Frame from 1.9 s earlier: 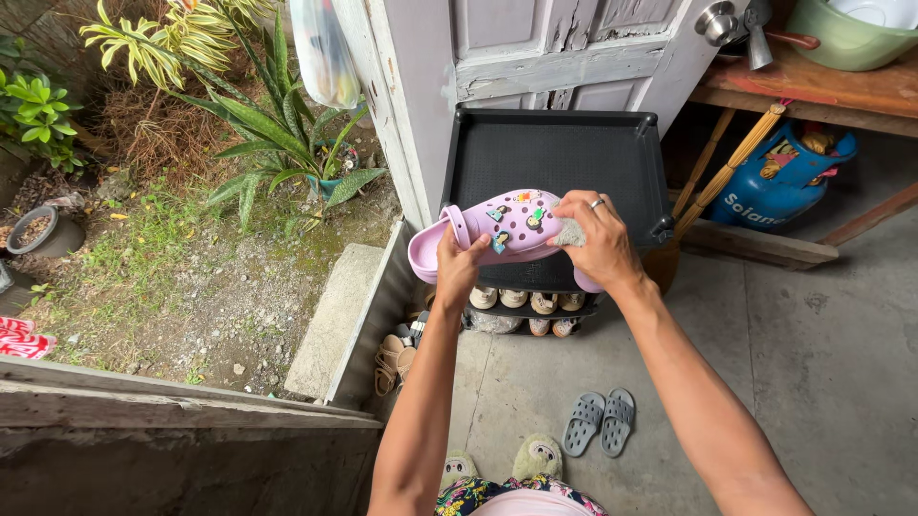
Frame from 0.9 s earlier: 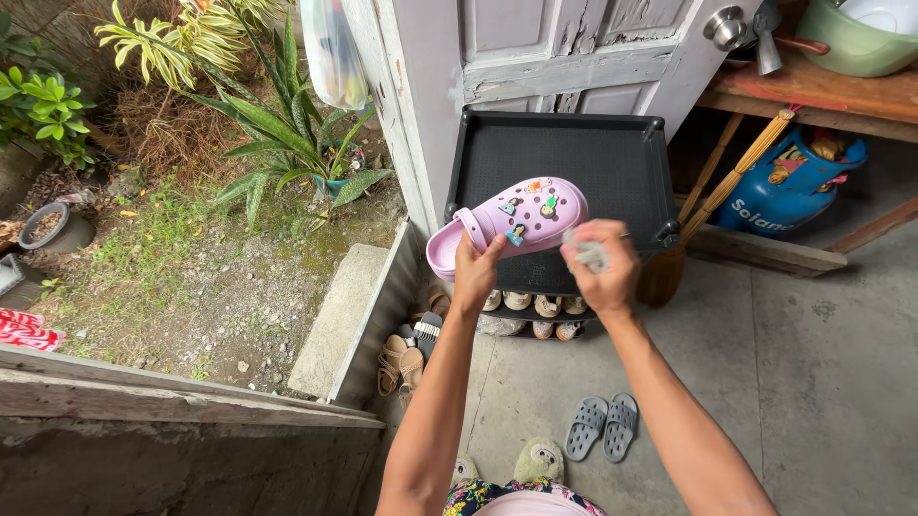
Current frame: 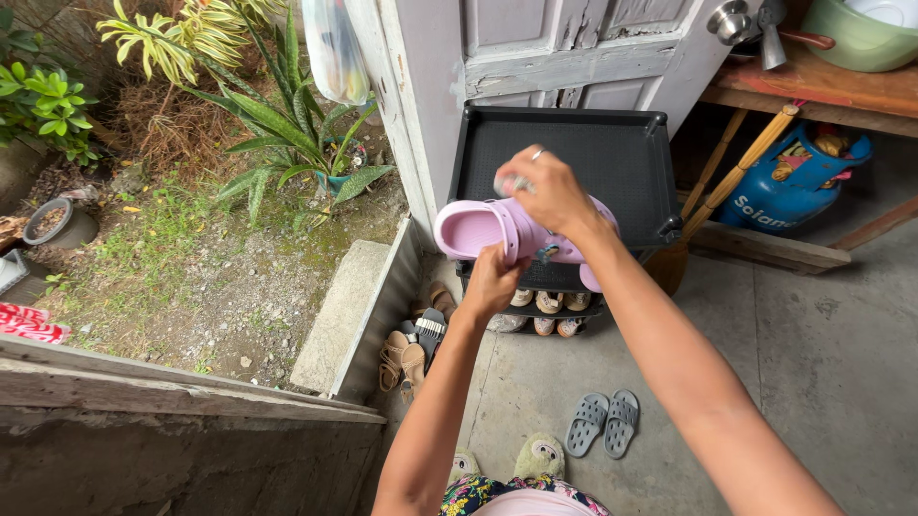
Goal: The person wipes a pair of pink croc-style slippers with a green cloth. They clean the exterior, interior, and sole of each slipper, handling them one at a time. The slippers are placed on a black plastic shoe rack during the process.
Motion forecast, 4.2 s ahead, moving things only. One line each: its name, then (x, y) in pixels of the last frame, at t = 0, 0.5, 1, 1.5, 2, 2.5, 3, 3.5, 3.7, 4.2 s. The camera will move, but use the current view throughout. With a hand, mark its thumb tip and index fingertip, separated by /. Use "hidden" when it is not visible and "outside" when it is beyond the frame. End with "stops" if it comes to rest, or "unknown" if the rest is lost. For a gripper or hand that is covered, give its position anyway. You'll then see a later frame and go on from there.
pink croc-style slipper with charms: (522, 232) (525, 232) (527, 231) (528, 221) (527, 218) (529, 215) (531, 221) (522, 219) stops
pale green cloth: (511, 183) (505, 202) (518, 220) (530, 211) (530, 227) (541, 221) (564, 211) (566, 216) (540, 227) (539, 238)
left hand: (526, 262)/(530, 251) (524, 252)/(528, 247) (512, 255)/(513, 240) (489, 223)/(502, 222) (483, 223)/(498, 217) (504, 217)/(504, 217) (517, 226)/(516, 231) (527, 231)/(527, 216) (525, 229)/(528, 219) (513, 225)/(524, 227)
right hand: (507, 186)/(506, 179) (505, 204)/(502, 201) (526, 221)/(509, 216) (520, 247)/(507, 241) (525, 261)/(513, 247) (538, 230)/(535, 221) (561, 213)/(562, 206) (556, 206)/(565, 198) (536, 231)/(535, 215) (529, 236)/(536, 224)

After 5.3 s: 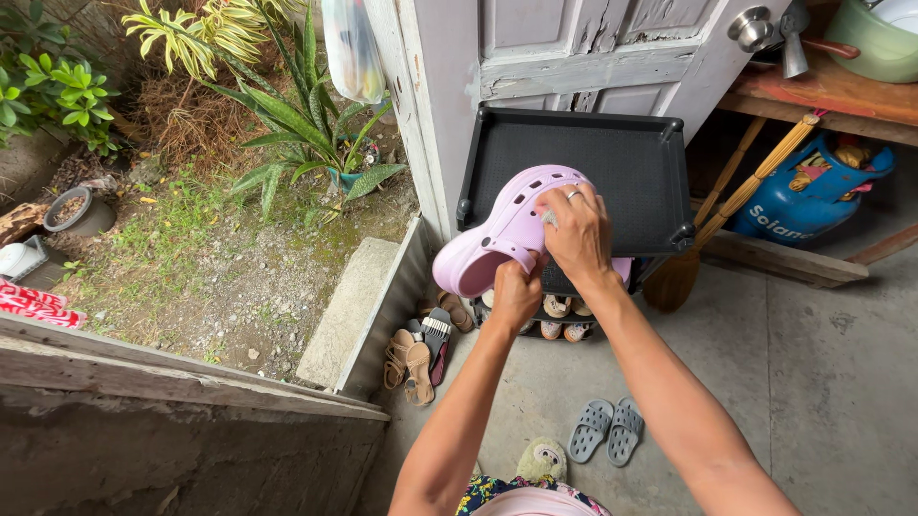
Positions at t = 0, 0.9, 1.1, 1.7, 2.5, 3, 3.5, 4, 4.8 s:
pink croc-style slipper with charms: (512, 229) (503, 222) (506, 223) (506, 216) (509, 230) (526, 231) (522, 235) (537, 238) (512, 233)
pale green cloth: (549, 216) (539, 202) (567, 184) (588, 189) (567, 215) (555, 239) (576, 233) (583, 219) (608, 216)
left hand: (542, 259)/(541, 265) (523, 264)/(531, 255) (520, 265)/(526, 256) (500, 232)/(503, 229) (494, 237)/(498, 226) (501, 239)/(504, 231) (493, 241)/(497, 233) (513, 245)/(515, 240) (520, 261)/(522, 255)
right hand: (541, 210)/(544, 206) (544, 194)/(537, 189) (563, 179)/(564, 174) (580, 206)/(576, 181) (561, 223)/(558, 209) (546, 247)/(550, 232) (565, 240)/(578, 226) (570, 220)/(592, 201) (596, 208)/(603, 205)

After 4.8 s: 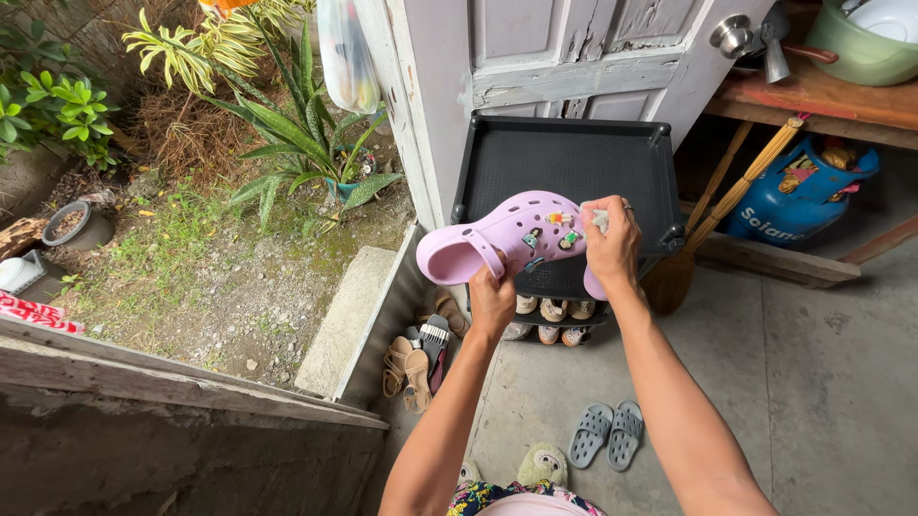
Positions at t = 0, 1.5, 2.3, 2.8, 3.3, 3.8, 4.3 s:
pink croc-style slipper with charms: (505, 238) (511, 237) (523, 251) (509, 245) (501, 229) (505, 233) (507, 237)
pale green cloth: (598, 219) (551, 220) (549, 238) (558, 235) (589, 226) (601, 233) (598, 225)
left hand: (513, 265)/(515, 259) (519, 282)/(528, 275) (512, 255)/(502, 232) (485, 231)/(461, 202) (462, 231)/(446, 216) (468, 236)/(454, 226) (470, 237)/(461, 231)
right hand: (586, 212)/(593, 209) (526, 213)/(541, 207) (540, 238)/(555, 214) (537, 232)/(554, 212) (596, 225)/(602, 214) (609, 230)/(613, 222) (604, 224)/(606, 211)

